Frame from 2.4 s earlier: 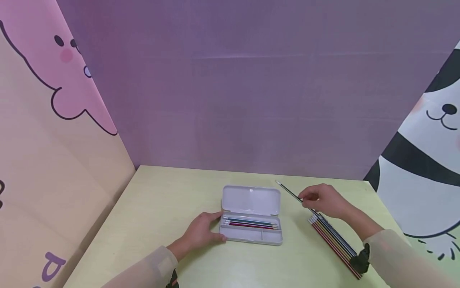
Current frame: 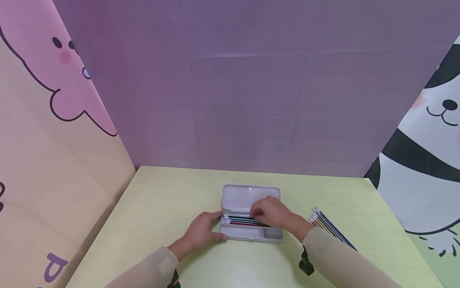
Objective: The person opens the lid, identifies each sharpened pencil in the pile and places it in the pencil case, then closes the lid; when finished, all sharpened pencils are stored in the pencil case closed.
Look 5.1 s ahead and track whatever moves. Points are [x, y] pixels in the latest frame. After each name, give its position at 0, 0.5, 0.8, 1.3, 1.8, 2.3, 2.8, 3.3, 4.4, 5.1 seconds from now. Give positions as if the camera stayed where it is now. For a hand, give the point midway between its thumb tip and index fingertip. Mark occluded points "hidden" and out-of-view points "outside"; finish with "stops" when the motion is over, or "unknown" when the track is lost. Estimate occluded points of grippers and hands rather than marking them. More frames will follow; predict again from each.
dark striped pencil: [342, 235] [342, 235] [342, 235] [342, 235] [342, 235] [340, 230] [336, 219] [296, 200] [249, 219] [251, 218]
right hand: [262, 215] [274, 206] [305, 204] [342, 219] [343, 225] [341, 223] [337, 215] [302, 199] [259, 219] [267, 212]

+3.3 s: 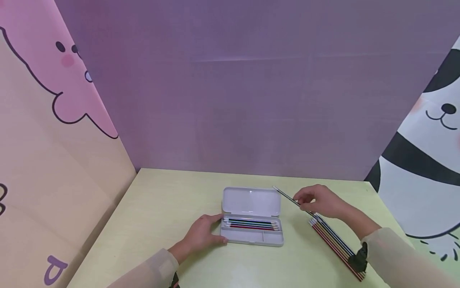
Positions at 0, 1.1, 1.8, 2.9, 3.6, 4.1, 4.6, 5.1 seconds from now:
dark striped pencil: [296, 203] [249, 221] stops
blue striped pencil: [340, 239] [340, 239] [340, 239] [340, 239] [341, 237] [332, 224] [284, 206] [254, 212]
right hand: [302, 202] [260, 222] [267, 215] [341, 227] [340, 229] [331, 218] [291, 204] [263, 211]

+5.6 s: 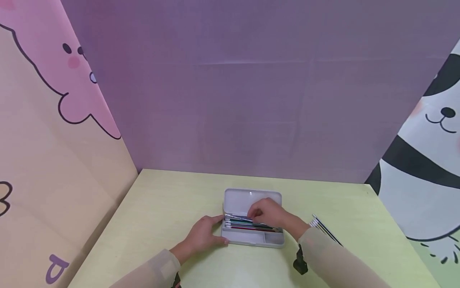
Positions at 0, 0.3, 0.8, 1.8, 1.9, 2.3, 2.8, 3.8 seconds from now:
lavender pencil case: [253, 218] [253, 218] [253, 218] [253, 218] [252, 218] [253, 219] [253, 223] [253, 229]
right hand: [259, 217] [260, 219] [269, 208] [289, 200] [289, 199] [290, 199] [289, 206] [290, 225]

